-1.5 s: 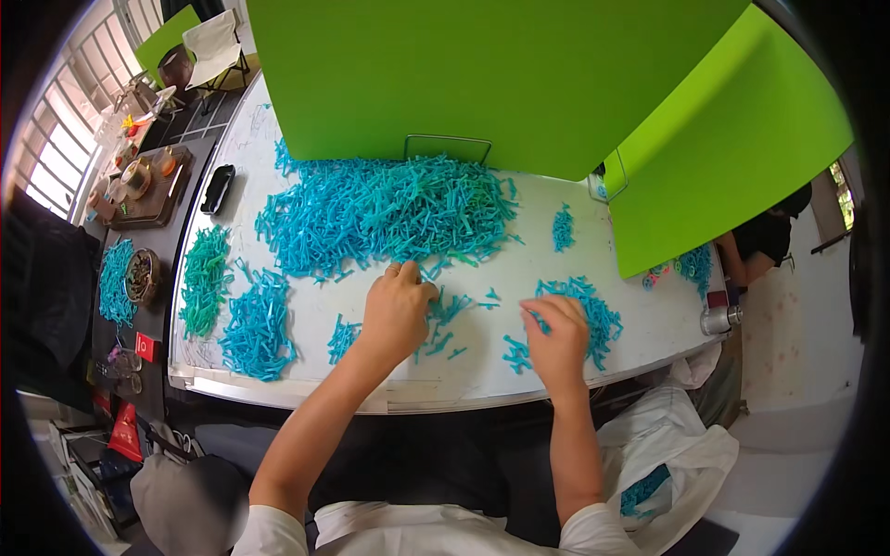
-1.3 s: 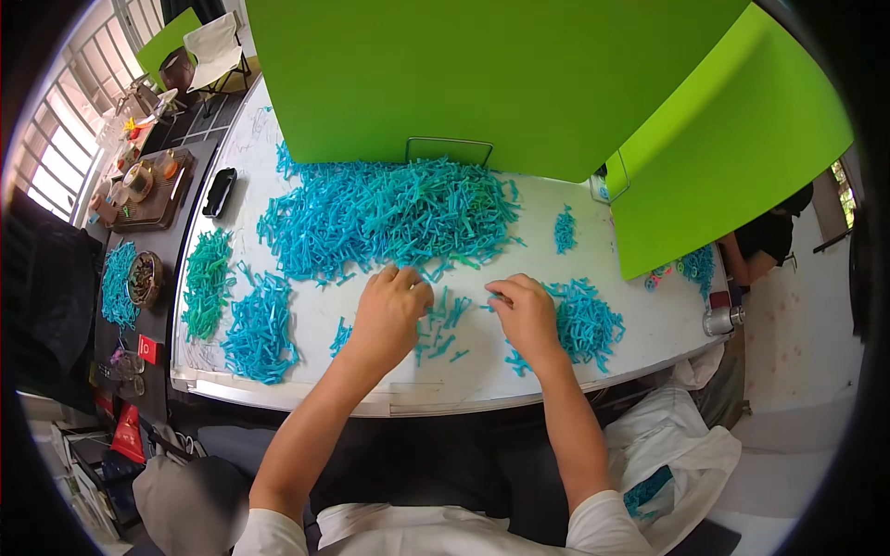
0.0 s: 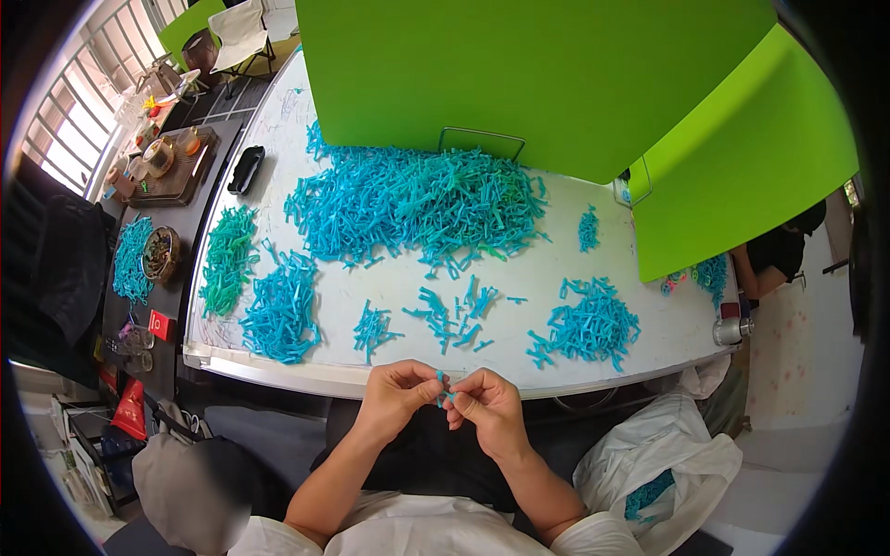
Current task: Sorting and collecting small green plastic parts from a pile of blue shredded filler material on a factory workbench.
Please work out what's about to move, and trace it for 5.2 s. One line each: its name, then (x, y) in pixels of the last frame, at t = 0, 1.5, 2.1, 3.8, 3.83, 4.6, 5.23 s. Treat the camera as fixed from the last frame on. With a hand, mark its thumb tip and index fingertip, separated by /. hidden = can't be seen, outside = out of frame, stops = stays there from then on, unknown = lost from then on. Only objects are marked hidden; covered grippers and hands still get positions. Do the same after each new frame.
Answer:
small blue plastic clip: (444, 391) (444, 385) (485, 381) (459, 376) (461, 376) (467, 381) (469, 388)
left hand: (438, 382)/(441, 378) (444, 384)/(438, 387) (460, 322)/(458, 312) (436, 379)/(433, 373) (436, 379)/(433, 373) (445, 386)/(441, 380) (460, 393)/(456, 387)
right hand: (455, 393)/(455, 391) (450, 391)/(457, 391) (482, 390)/(465, 382) (471, 381)/(468, 371) (470, 382)/(467, 372) (476, 390)/(473, 379) (473, 399)/(471, 388)

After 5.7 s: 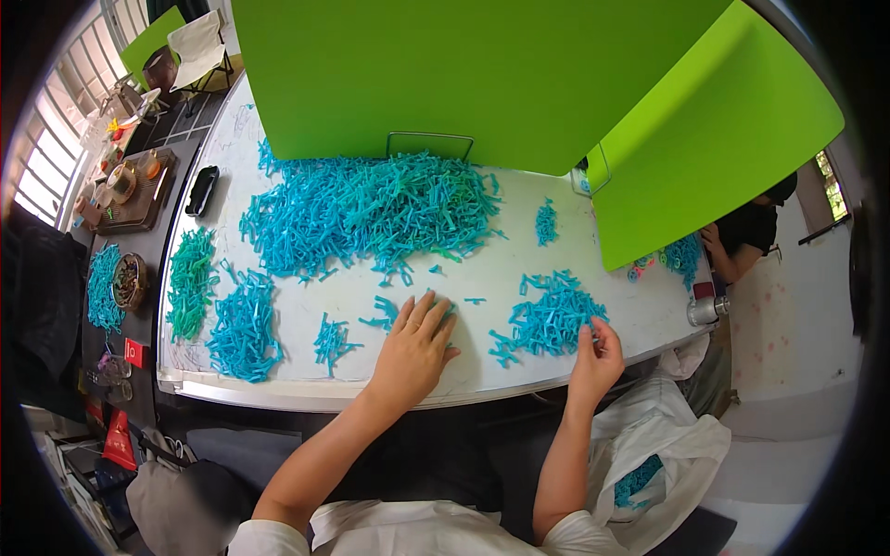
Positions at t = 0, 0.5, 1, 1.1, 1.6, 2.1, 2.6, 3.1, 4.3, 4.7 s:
small cluster of blue plastic parts: (502, 349) (502, 349) (489, 357) (474, 362) (465, 373) stops
left hand: (454, 352)/(452, 319) (424, 381)/(431, 358) (398, 396)/(409, 389) (396, 397)/(407, 390) (392, 393)/(403, 386) (393, 393)/(404, 386) (394, 392)/(402, 385) (396, 392)/(405, 384) (352, 273)/(351, 270) (397, 315)/(393, 313)
right hand: (585, 329)/(592, 320) (546, 348)/(552, 338) (487, 368)/(490, 344) (474, 370)/(476, 350) (474, 360)/(479, 353) (471, 373)/(474, 367) (488, 363)/(493, 358) (470, 373)/(478, 366) (482, 367)/(480, 345) (491, 368)/(497, 353)

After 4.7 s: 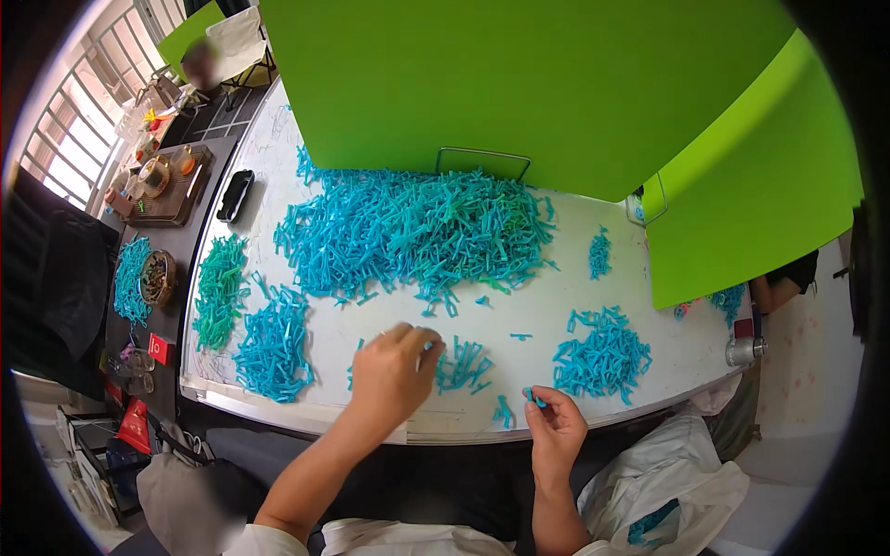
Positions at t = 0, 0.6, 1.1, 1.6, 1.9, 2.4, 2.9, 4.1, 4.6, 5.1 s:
few blue plastic clips: (535, 399) (527, 401) (527, 401) (531, 362) hidden hidden hidden hidden hidden (503, 315)
left hand: (438, 347)/(433, 345) (452, 298)/(446, 288) (450, 308)/(461, 292) (389, 386)/(397, 379) (390, 396)/(396, 390) (394, 398)/(399, 390) stops
right hand: (528, 405)/(536, 390) (518, 407)/(525, 391) (517, 407)/(524, 391) (510, 361)/(514, 339) (454, 309)/(460, 292) (493, 309)/(501, 303) (497, 306)/(501, 292) (451, 301)/(456, 291) (453, 301)/(459, 296) (503, 326)/(497, 295)

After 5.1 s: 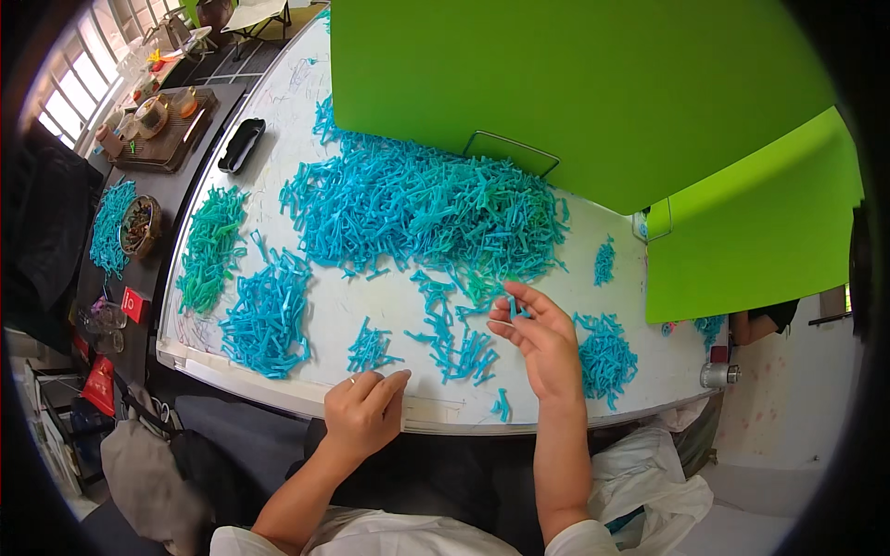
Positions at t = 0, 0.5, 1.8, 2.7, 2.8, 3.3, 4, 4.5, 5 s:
few blue plastic clips: (515, 309) (511, 355) (533, 393) hidden hidden hidden hidden hidden hidden
pale teal plastic clip: hidden hidden hidden (523, 298) (517, 308) (524, 320) (473, 387) (448, 394) (443, 394)
left hand: (396, 385)/(405, 378) (395, 383)/(404, 375) (390, 381)/(401, 376) (391, 383)/(402, 376) (390, 384)/(401, 377) (393, 383)/(403, 377) (449, 387)/(449, 367) (424, 390)/(425, 386) (419, 393)/(424, 392)
right hand: (514, 319)/(510, 287) (542, 348)/(516, 327) (527, 397)/(533, 383) (516, 317)/(534, 294) (522, 324)/(536, 302) (533, 329)/(533, 319) (486, 391)/(486, 380) (477, 409)/(471, 389) (463, 391)/(465, 385)

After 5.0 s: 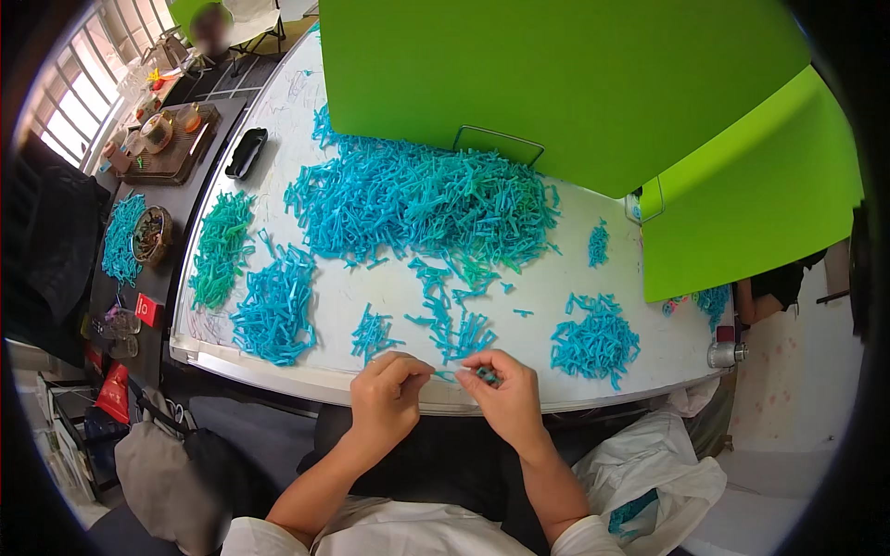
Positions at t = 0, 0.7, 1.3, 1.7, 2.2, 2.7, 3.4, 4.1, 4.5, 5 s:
bunch of green plastic parts: (474, 274) (479, 273) (481, 273) (453, 336) (445, 370) (428, 385) (425, 406) (434, 395) (486, 421) (510, 375)
left hand: (422, 376)/(426, 374) (413, 370)/(420, 364) (411, 369)/(419, 365) (453, 346)/(445, 319) (443, 367)/(441, 358) (411, 378)/(411, 372) (411, 416)/(413, 405) (391, 398)/(392, 391) (382, 406)/(383, 400) (396, 397)/(399, 392)
right hand: (464, 373)/(467, 367) (475, 283)/(483, 263) (480, 286)/(485, 268) (459, 351)/(463, 326) (463, 342)/(444, 350) (449, 363)/(420, 363) (468, 359)/(424, 369) (468, 366)/(430, 370) (496, 404)/(486, 394) (523, 363)/(509, 348)

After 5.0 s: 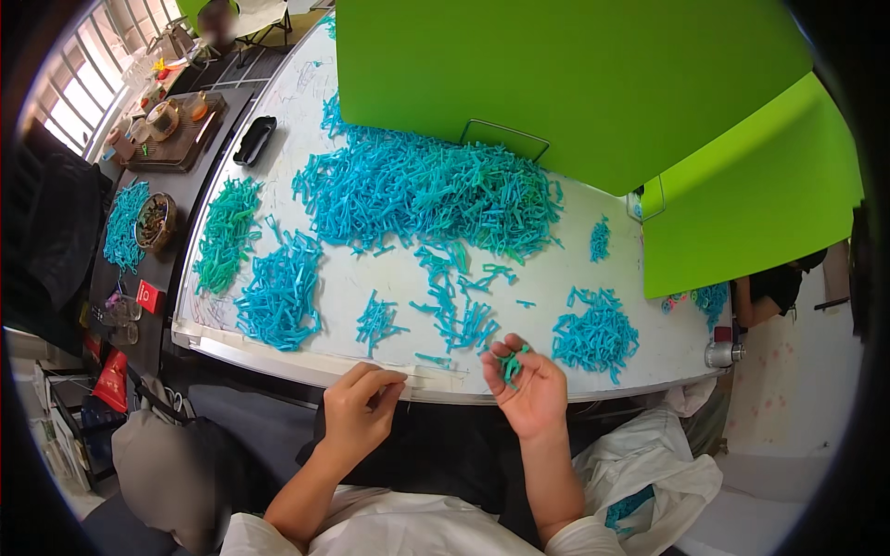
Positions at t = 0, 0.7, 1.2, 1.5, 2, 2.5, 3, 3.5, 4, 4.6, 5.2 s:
pale teal plastic clip: (434, 360) (436, 356) (478, 361) hidden hidden hidden hidden hidden hidden hidden hidden
bunch of green plastic parts: (510, 364) (502, 261) (479, 345) (471, 359) (467, 344) (474, 358) (462, 384) (470, 390) (475, 395) (476, 394) (510, 369)
left hand: (397, 385)/(400, 380) (418, 364)/(419, 355) (449, 357)/(446, 353) (425, 274)/(430, 263) (452, 326)/(460, 311) (446, 267)/(455, 266) (401, 294)/(409, 286) (403, 267)/(417, 260) (450, 269)/(458, 264) (485, 270)/(483, 261) (494, 268)/(504, 267)
right hand: (523, 353)/(510, 338) (488, 269)/(491, 268) (484, 325)/(474, 328) (481, 331)/(460, 339) (488, 319)/(460, 319) (490, 331)/(465, 333) (474, 358)/(456, 369) (484, 359)/(457, 376) (487, 365)/(462, 379) (489, 364)/(466, 376) (533, 347)/(508, 346)

